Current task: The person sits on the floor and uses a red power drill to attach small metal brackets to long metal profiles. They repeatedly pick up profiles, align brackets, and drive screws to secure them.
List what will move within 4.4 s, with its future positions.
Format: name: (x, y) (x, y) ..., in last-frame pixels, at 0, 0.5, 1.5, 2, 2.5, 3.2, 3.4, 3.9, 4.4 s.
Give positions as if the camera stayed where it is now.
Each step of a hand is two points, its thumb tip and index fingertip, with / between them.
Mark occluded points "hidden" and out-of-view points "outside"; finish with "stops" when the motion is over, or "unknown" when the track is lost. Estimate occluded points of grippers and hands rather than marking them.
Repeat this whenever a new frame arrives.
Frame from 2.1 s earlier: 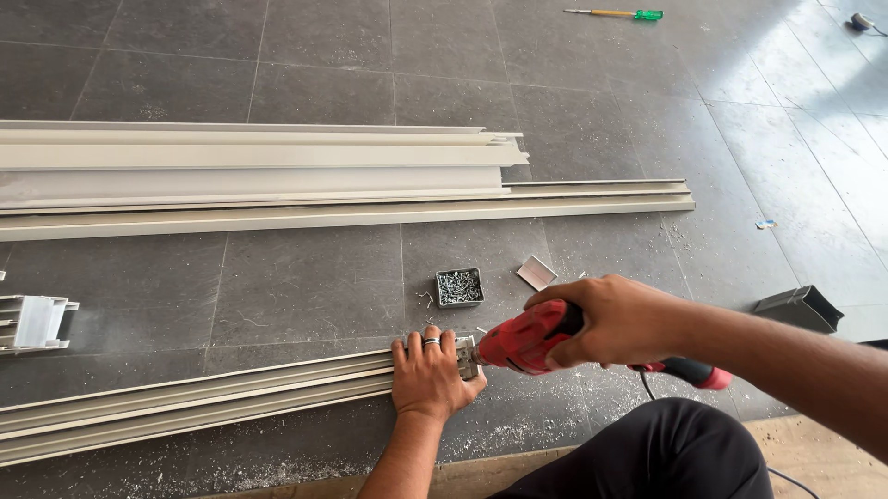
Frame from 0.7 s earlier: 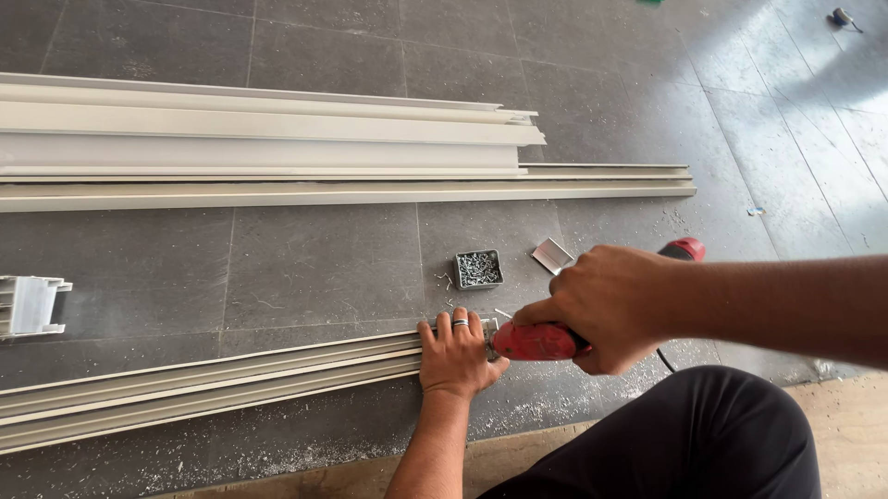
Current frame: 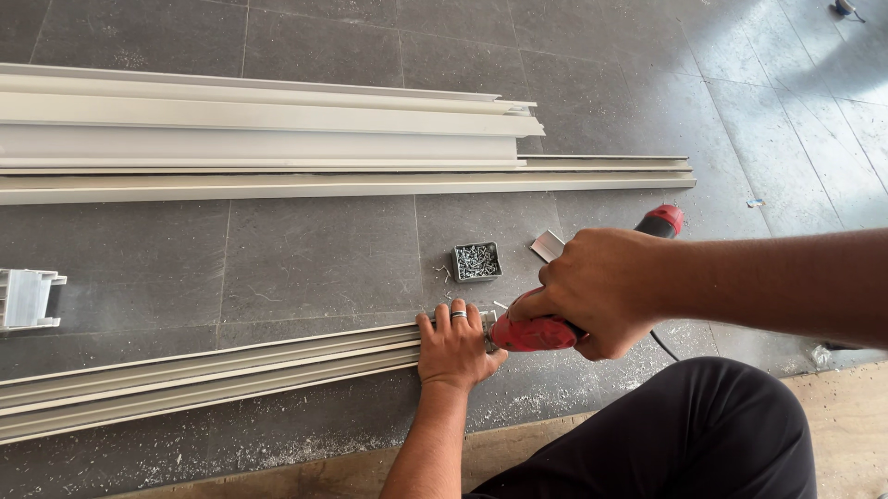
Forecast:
red power drill: (552, 326) (547, 322) (700, 322) (674, 321) (664, 313) stops
long grooved metal profile: (215, 374) (218, 375) (402, 418) (402, 418) outside outside hidden hidden outside
left hand: (502, 357)/(465, 309) (502, 357)/(464, 310) (426, 339)/(398, 289) (315, 315)/(263, 293) (147, 322)/(103, 327) (56, 342)/(52, 370) outside outside (7, 309)/(26, 313)
right hand: (588, 338)/(515, 318) (583, 334)/(524, 319) (706, 308)/(668, 313) (678, 302)/(647, 323) (524, 289)/(525, 253) (407, 387)/(390, 311) (414, 393)/(384, 310) (72, 441)/(37, 317) (419, 252)/(420, 217)

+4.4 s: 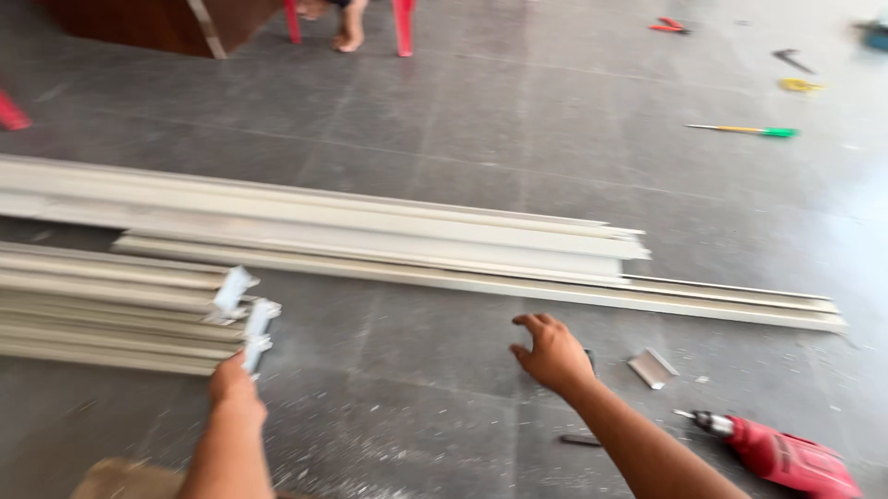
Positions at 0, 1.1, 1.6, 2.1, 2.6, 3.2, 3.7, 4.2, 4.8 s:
long grooved metal profile: (97, 352) (131, 351) stops
long grooved metal profile: (472, 281) (493, 255) (493, 208) (441, 206) (399, 407) (292, 431) (331, 443) (313, 430) (348, 430)
left hand: (243, 346)/(248, 351) (362, 334)/(354, 339) (362, 332)/(356, 336) (393, 301)/(384, 292) (259, 374)/(269, 366) (365, 385)/(328, 355) (394, 463)/(419, 408) (399, 452)/(416, 397) (459, 468)/(459, 405)
right hand: (513, 350)/(518, 320) (548, 264)/(562, 245) (556, 199)/(566, 198) (602, 245)/(612, 229) (519, 437)/(503, 392) (513, 463)/(494, 426) outside/(499, 470) (603, 446)/(599, 423) (594, 452)/(587, 440)

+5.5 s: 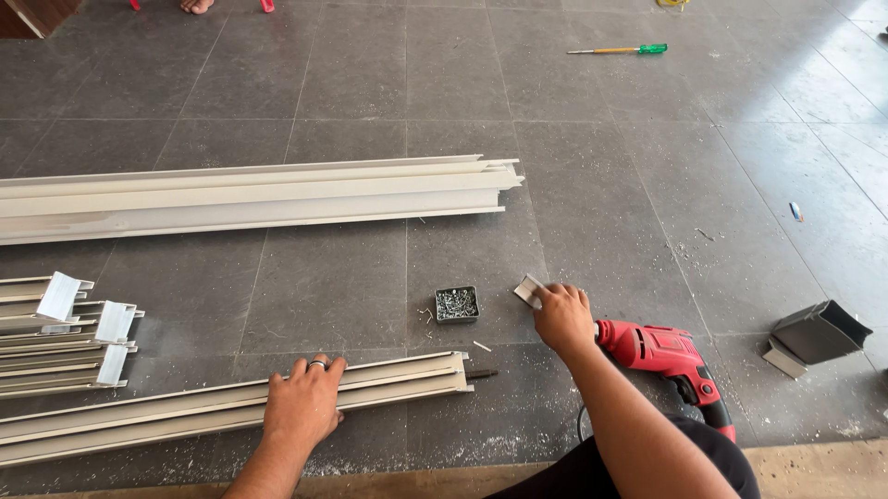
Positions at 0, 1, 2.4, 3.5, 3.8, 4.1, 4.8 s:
long grooved metal profile: (222, 408) (255, 403) (185, 421) stops
small metal bracket: (530, 290) (513, 323) (447, 377) (444, 382) (443, 381) (458, 373) (445, 391)
left hand: (336, 420)/(333, 372) (350, 416)/(341, 360) (438, 385)/(426, 372) (436, 398)/(431, 405) (431, 399)/(435, 407) (436, 422)/(429, 398) (418, 395)/(427, 390)
right hand: (536, 312)/(534, 294) (524, 333)/(516, 327) (462, 373)/(455, 365) (456, 376)/(450, 374) (460, 378)/(454, 375) (473, 367)/(467, 367) (454, 387)/(448, 386)

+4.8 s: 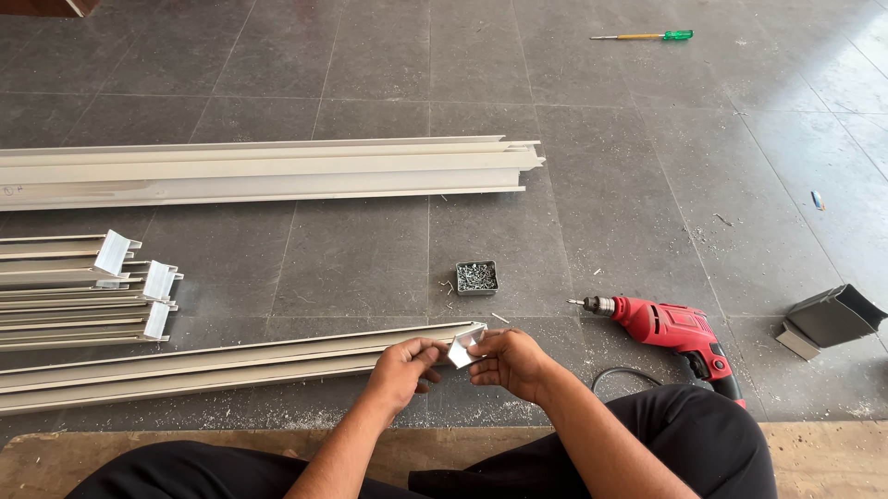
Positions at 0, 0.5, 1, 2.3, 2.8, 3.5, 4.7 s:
left hand: (438, 352)/(447, 349) (437, 347)/(442, 345) (447, 347)/(423, 330) (449, 355)/(437, 343) (427, 333)/(431, 329) (454, 365)/(449, 363) (446, 349)/(445, 352)

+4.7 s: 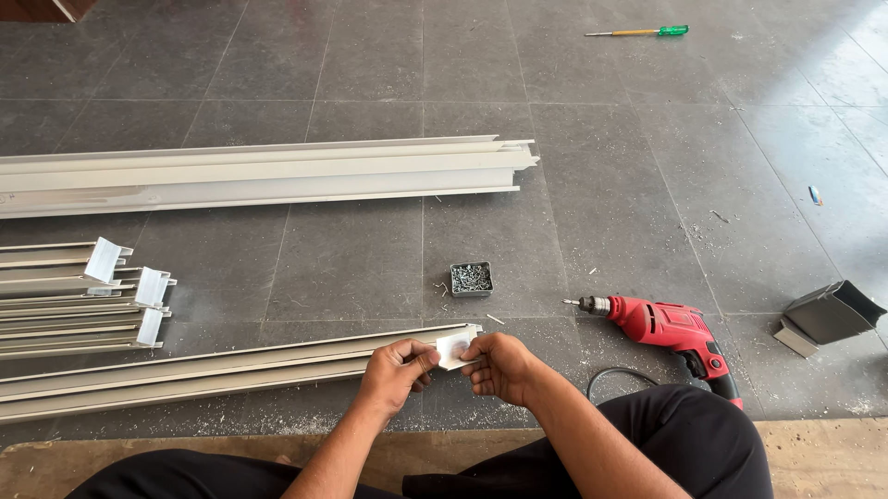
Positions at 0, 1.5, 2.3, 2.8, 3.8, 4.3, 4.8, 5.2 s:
small metal bracket: (454, 349) (435, 349) (447, 348) (454, 339) hidden hidden hidden (470, 344)
left hand: (441, 354)/(440, 356) (418, 341)/(418, 348) (432, 349)/(423, 341) (446, 356)/(442, 355) unknown
right hand: (469, 352)/(466, 356) (468, 322)/(456, 338) (465, 338)/(461, 336) (475, 331)/(472, 326) unknown

